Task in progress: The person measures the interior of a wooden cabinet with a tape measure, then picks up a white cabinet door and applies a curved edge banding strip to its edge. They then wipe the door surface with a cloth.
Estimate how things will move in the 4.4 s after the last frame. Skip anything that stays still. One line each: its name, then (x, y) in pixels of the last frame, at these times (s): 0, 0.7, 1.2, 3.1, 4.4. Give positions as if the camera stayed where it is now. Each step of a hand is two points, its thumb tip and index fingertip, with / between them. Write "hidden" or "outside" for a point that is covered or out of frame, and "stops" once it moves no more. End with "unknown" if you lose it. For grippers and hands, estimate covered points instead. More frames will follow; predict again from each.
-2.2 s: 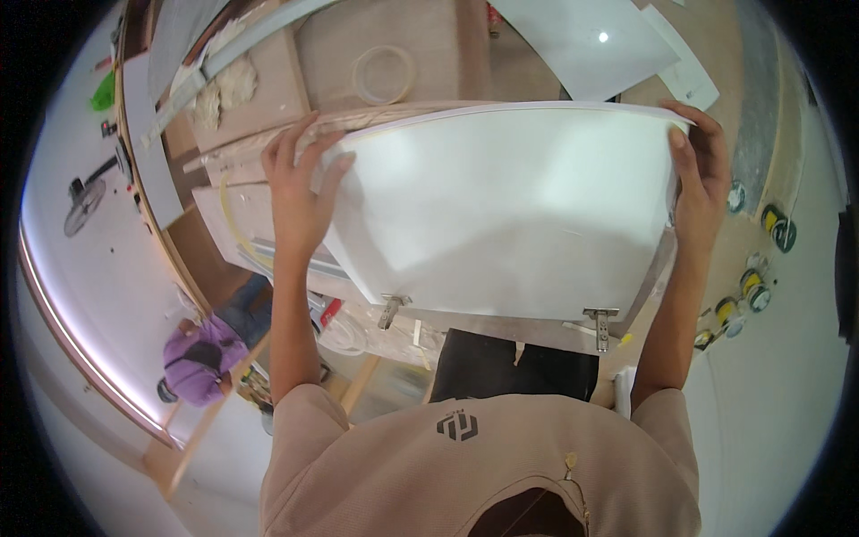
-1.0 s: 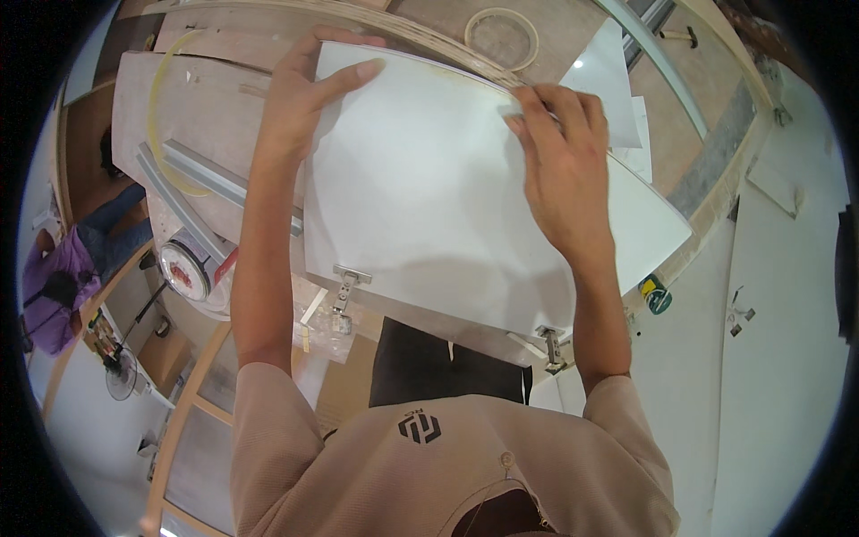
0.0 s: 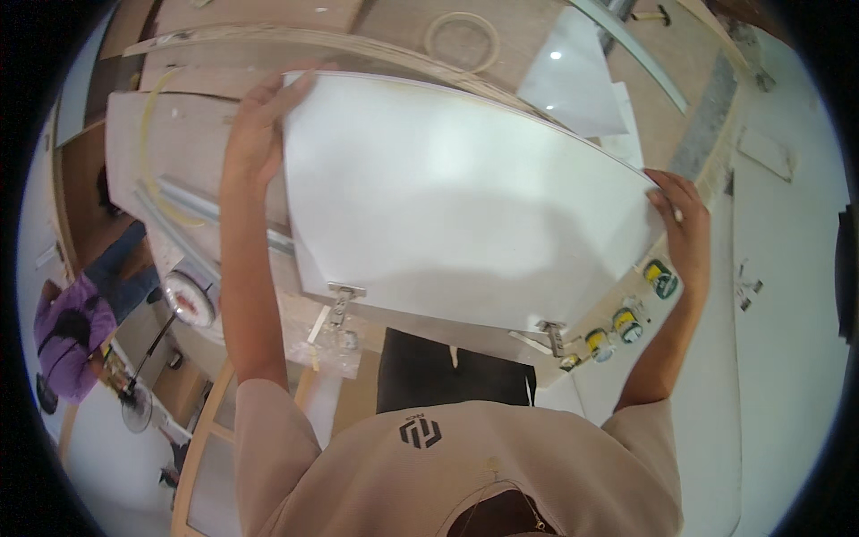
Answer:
white cabinet door with hinges: (456, 208) (454, 206) (470, 215) (425, 364) (395, 307)
left hand: (305, 81)/(317, 66) (308, 77)/(308, 64) (282, 139)/(265, 114) (143, 237)/(169, 236) (221, 313)/(220, 304)
right hand: (652, 196)/(650, 172) (655, 197)/(656, 177) (669, 215)/(678, 192) (691, 342)/(699, 316) (484, 379)/(538, 353)

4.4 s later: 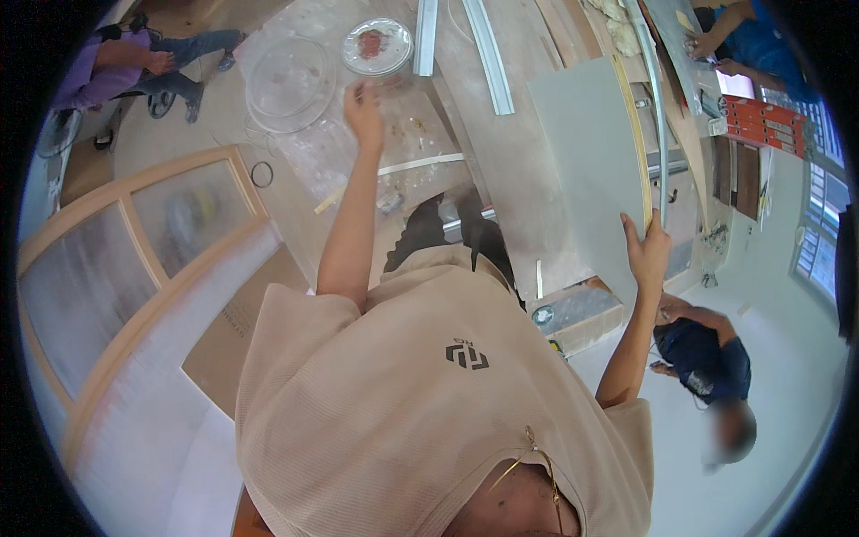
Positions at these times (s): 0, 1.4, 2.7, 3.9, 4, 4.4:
white cabinet door with hinges: (597, 175) (601, 170) (597, 203) (595, 227) stops
white edge banding strip: (451, 19) outside (672, 171) (623, 210) stops
left hand: (371, 83)/(370, 79) (459, 29)/(449, 30) (601, 49)/(624, 52) (549, 21)/(591, 43) (551, 24)/(590, 44) (560, 29)/(585, 40)
right hand: (626, 215)/(641, 218) (622, 248)/(647, 240) (667, 275)/(671, 257) (630, 313)/(644, 302) (627, 311)/(642, 301) (623, 312)/(637, 304)

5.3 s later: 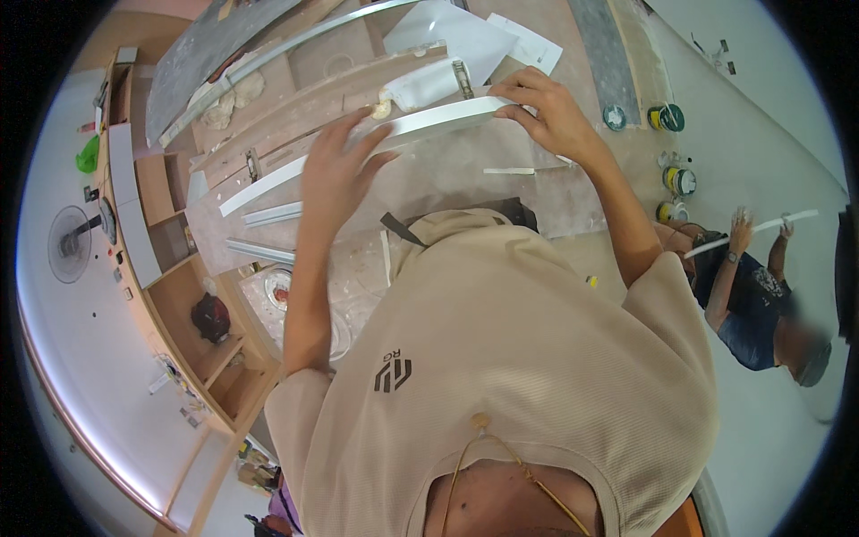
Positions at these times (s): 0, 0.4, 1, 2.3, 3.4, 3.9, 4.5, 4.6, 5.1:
white cabinet door with hinges: (387, 168) (395, 162) (357, 177) (385, 177) (353, 190) (336, 176) stops
white edge banding strip: (360, 141) (369, 143) (350, 153) (351, 148) (340, 144) (327, 133) stops
left hand: (384, 157)/(381, 127) (427, 137)/(428, 116) (461, 130)/(458, 114) (385, 149)/(388, 134) (262, 190)/(244, 177) (253, 178)/(245, 167) (249, 172)/(245, 159) (249, 172)/(245, 159) (250, 164)/(248, 159)
right hand: (502, 114)/(492, 93) (484, 118)/(475, 98) (497, 120)/(489, 102) (445, 132)/(438, 114) (352, 152)/(348, 132) (288, 169)/(283, 155) (265, 173)/(263, 156) (261, 177)/(260, 158) (256, 179)/(256, 161)

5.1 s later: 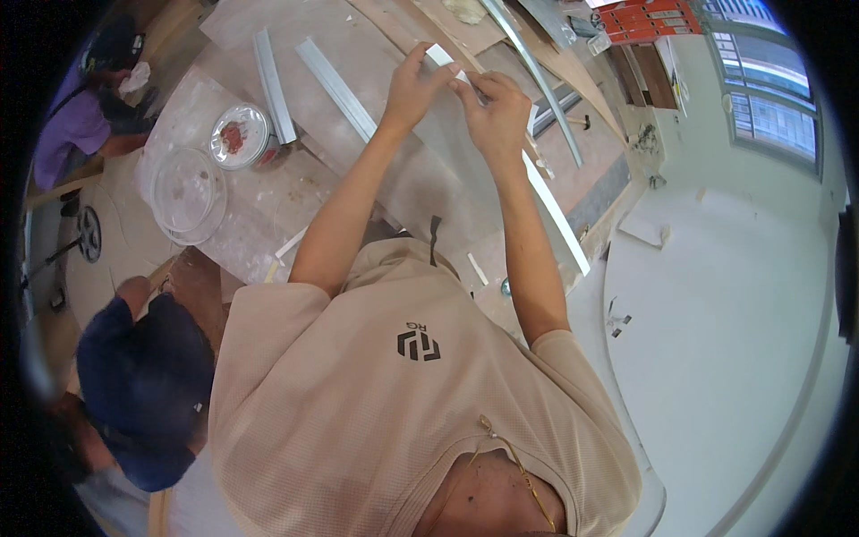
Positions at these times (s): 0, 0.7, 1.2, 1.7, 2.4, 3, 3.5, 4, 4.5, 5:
left hand: (455, 68)/(447, 55) (442, 64)/(439, 58) (453, 77)/(438, 67) (449, 74)/(437, 64) (461, 67)/(441, 55) (460, 74)/(435, 54) (439, 58)/(432, 55) (435, 53)/(430, 50) (444, 53)/(437, 54) (431, 46)/(428, 48)
right hand: (452, 85)/(466, 78) (448, 97)/(460, 85) (482, 98)/(483, 83) (533, 191)/(535, 185) (482, 101)/(487, 99) (499, 147)/(510, 130) (492, 152)/(506, 141) (491, 149)/(506, 137) (486, 146)/(502, 138) (534, 176)/(539, 163)

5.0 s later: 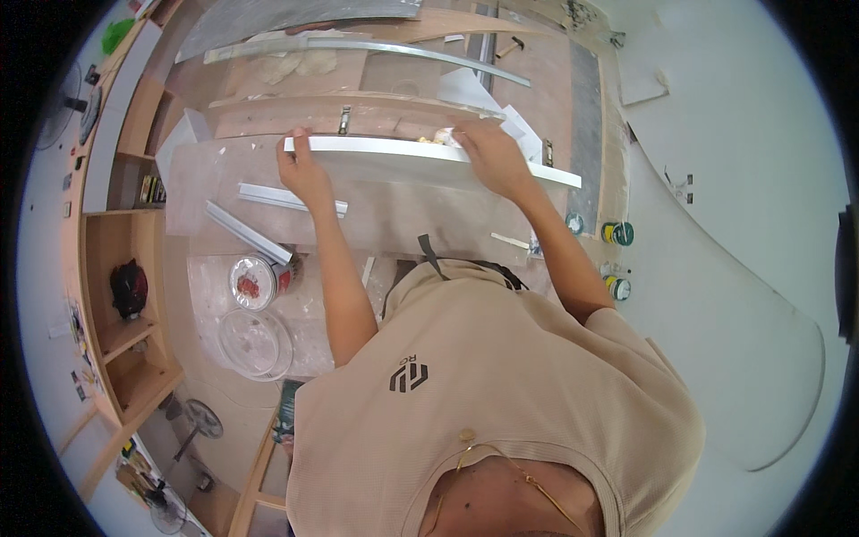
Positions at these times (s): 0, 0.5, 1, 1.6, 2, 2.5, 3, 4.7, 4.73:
white cabinet door with hinges: (423, 181) (425, 196) (416, 189) (415, 183) (405, 178) (399, 174) (425, 177) (412, 172) (410, 172)
white edge banding strip: (432, 150) (425, 160) (407, 156) (414, 154) (411, 153) (402, 149) (428, 147) (417, 144) (410, 142)
crumpled cream cloth: (317, 62) (317, 62) (317, 62) (317, 62) (314, 64) (318, 61) (402, 121) (350, 145) (355, 149)
left hand: (297, 129)/(301, 130) (278, 147)/(302, 149) (290, 157)/(307, 151) (294, 152)/(323, 138) (314, 143)/(329, 154) (305, 148)/(334, 149) (288, 153)/(314, 136) (316, 140)/(326, 136) (316, 139)/(326, 135)
right hand: (457, 142)/(455, 127) (509, 164)/(499, 134) (441, 166)/(415, 119) (376, 126)/(355, 92) (329, 69)/(324, 60) (315, 45)/(316, 48) (405, 109)/(388, 93) (350, 122)/(340, 117) (366, 133)/(354, 130)

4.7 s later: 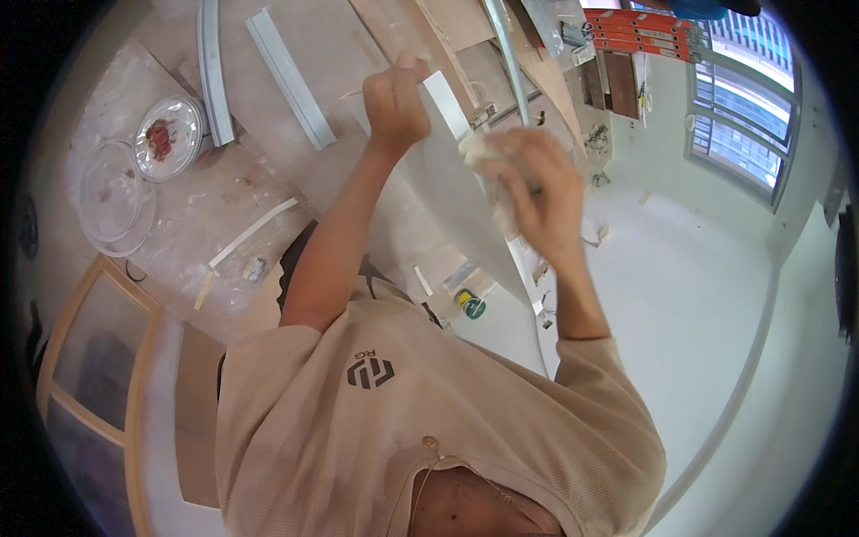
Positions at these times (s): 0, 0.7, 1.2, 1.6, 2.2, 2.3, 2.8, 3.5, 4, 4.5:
white cabinet door with hinges: (459, 201) (460, 190) (441, 200) (422, 186) (409, 216) (407, 213) (392, 209) (477, 262) (471, 248) (469, 251)
white edge banding strip: (489, 181) (478, 158) (462, 170) (439, 152) (426, 187) (424, 185) (409, 183) (491, 245) (487, 232) (480, 238)
crumpled cream cloth: (494, 175) (472, 131) (519, 221) (530, 206) (555, 301) (555, 292) (533, 280) (526, 340) (527, 340) (513, 331)
left hand: (415, 70)/(424, 77) (404, 51)/(420, 69) (416, 62)/(403, 67) (403, 55)/(386, 61) (377, 34)/(369, 53) (377, 32)/(371, 58) (373, 29)/(359, 48) (480, 260)/(515, 238) (481, 245)/(491, 219) (477, 248)/(486, 228)
right hand: (501, 160)/(498, 146) (469, 137)/(467, 132) (508, 233)/(502, 231) (474, 193)/(476, 186) (513, 293)/(515, 286) (500, 283)/(503, 272) (492, 258)/(493, 248) (516, 300)/(523, 295) (526, 323)/(532, 318) (509, 296)/(524, 291)

